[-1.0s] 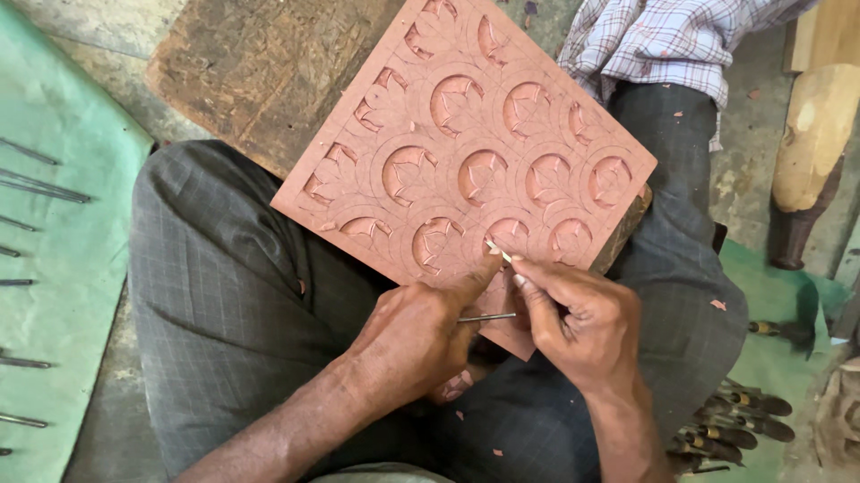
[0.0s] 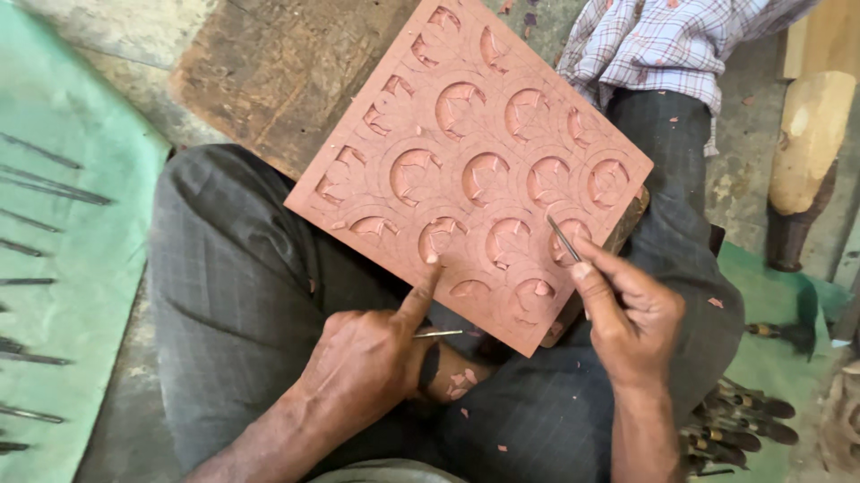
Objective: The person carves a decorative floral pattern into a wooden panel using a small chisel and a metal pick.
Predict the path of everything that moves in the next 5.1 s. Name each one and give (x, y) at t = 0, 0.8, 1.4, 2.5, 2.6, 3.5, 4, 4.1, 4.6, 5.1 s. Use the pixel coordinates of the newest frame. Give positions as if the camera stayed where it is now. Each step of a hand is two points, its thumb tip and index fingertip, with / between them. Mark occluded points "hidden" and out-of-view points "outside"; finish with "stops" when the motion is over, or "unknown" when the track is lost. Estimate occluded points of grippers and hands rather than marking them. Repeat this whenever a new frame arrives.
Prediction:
small flat steel chisel: (566, 241) (562, 282) (578, 295) (533, 331) (536, 331) (435, 255) (430, 254) (432, 253) (417, 237) (422, 252)
thin metal pick: (430, 334) (446, 331) (442, 288) (325, 46) (321, 44) (272, 70) stops
left hand: (419, 341)/(430, 263) (454, 336)/(456, 290) (437, 293)/(444, 232) (315, 58)/(307, 46) (329, 91)/(321, 54) (431, 259)/(421, 255) (425, 258)/(420, 257) (425, 257)/(419, 256) (421, 253)/(413, 243) (420, 256)/(411, 248)
right hand: (578, 268)/(584, 240) (573, 298)/(571, 290) (593, 298)/(586, 299) (545, 341)/(550, 332) (547, 340)/(552, 328) (445, 283)/(444, 262) (437, 281)/(437, 262) (441, 280)/(437, 261) (432, 256)/(432, 240) (437, 278)/(436, 257)

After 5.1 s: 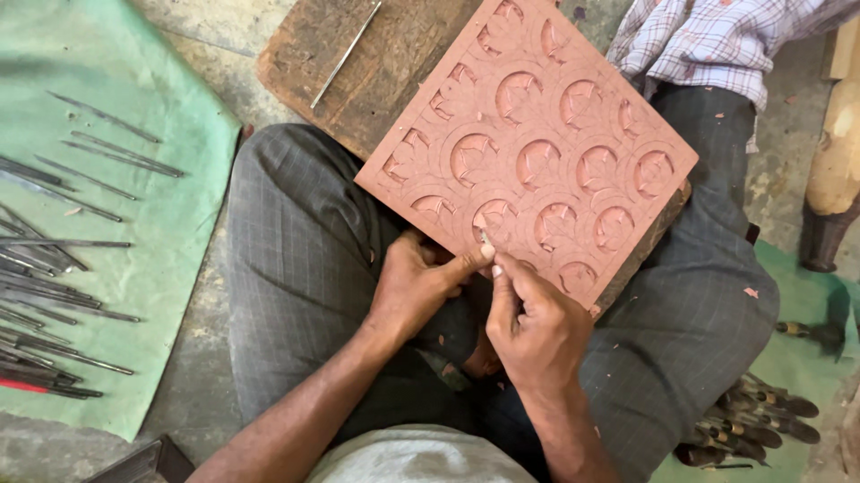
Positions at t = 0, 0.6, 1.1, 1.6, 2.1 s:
small flat steel chisel: (488, 243) (495, 222) (492, 245) (488, 246) (502, 236)
right hand: (502, 269)/(502, 249) (507, 253)/(506, 230) (506, 275)/(508, 253) (502, 269)/(498, 247) (517, 267)/(513, 244)

